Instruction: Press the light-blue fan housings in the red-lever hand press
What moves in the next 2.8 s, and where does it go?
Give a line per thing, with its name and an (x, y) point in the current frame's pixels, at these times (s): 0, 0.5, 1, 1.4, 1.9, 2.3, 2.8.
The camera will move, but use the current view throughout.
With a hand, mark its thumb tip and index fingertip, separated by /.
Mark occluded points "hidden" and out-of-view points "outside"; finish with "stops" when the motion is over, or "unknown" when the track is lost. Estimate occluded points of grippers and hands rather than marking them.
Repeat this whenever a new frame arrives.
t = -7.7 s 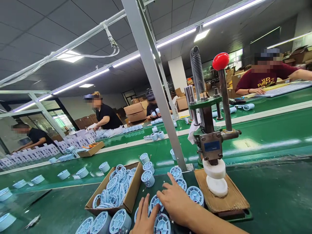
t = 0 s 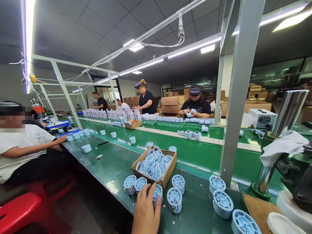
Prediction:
light-blue fan housing: (156, 194) (171, 204) hidden hidden hidden hidden hidden
light-blue fan housing: (175, 200) (181, 198) (183, 195) (181, 203) (185, 204) (185, 206) (186, 207)
light-blue fan housing: (178, 184) (178, 184) (182, 175) (179, 183) (181, 182) (179, 183) (179, 184)
light-blue fan housing: hidden (194, 194) (195, 185) (193, 187) (192, 185) (189, 186) (189, 187)
left hand: (158, 197)/(158, 184) (177, 215)/(177, 182) (184, 207)/(184, 185) (181, 213)/(184, 184) (187, 216)/(186, 187) (185, 221)/(186, 190) (191, 231)/(190, 191)

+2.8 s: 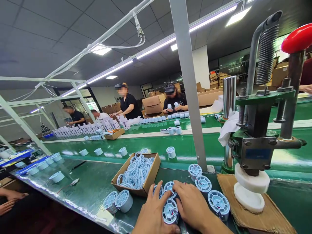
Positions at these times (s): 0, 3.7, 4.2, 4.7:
light-blue fan housing: (170, 212) hidden hidden (162, 209)
light-blue fan housing: (195, 172) (193, 169) (175, 176) (174, 179)
light-blue fan housing: (203, 185) (199, 178) (192, 182) (183, 186)
light-blue fan housing: (218, 205) (190, 196) (175, 193) (174, 198)
right hand: (180, 197)/(172, 191) (192, 193)/(189, 172) (170, 186)/(167, 173) (182, 165)/(176, 162)

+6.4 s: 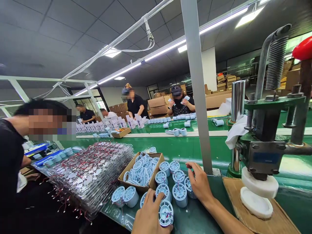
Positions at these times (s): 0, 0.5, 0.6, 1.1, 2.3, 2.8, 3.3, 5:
light-blue fan housing: (165, 214) (169, 217) (170, 217) (168, 208) (154, 226) (153, 226) (152, 225) hidden
light-blue fan housing: (162, 192) (166, 196) (166, 197) (166, 188) (162, 208) (157, 209) (157, 210) hidden
left hand: (165, 227)/(164, 196) (173, 233)/(169, 202) (174, 230)/(169, 199) (169, 220)/(166, 191) (159, 225)/(156, 199) (155, 217)/(154, 199) (155, 221)/(154, 200) unknown
right hand: (190, 169)/(185, 165) (193, 170)/(188, 166) (192, 170)/(188, 167) (192, 168)/(186, 166) (171, 212)/(159, 205) (167, 223)/(154, 216) (167, 225)/(155, 218) (143, 199)/(140, 197)

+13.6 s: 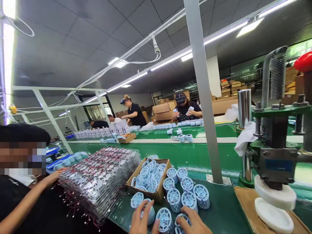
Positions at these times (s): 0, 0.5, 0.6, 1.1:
light-blue fan housing: (137, 201) (142, 204) (146, 208) (149, 208)
light-blue fan housing: (148, 211) (148, 218) (150, 224) (158, 227)
light-blue fan housing: (164, 221) (165, 215) (165, 214) (166, 208)
left hand: (149, 212)/(148, 197) (153, 226)/(150, 209) (157, 233)/(155, 213) (160, 231)/(163, 198)

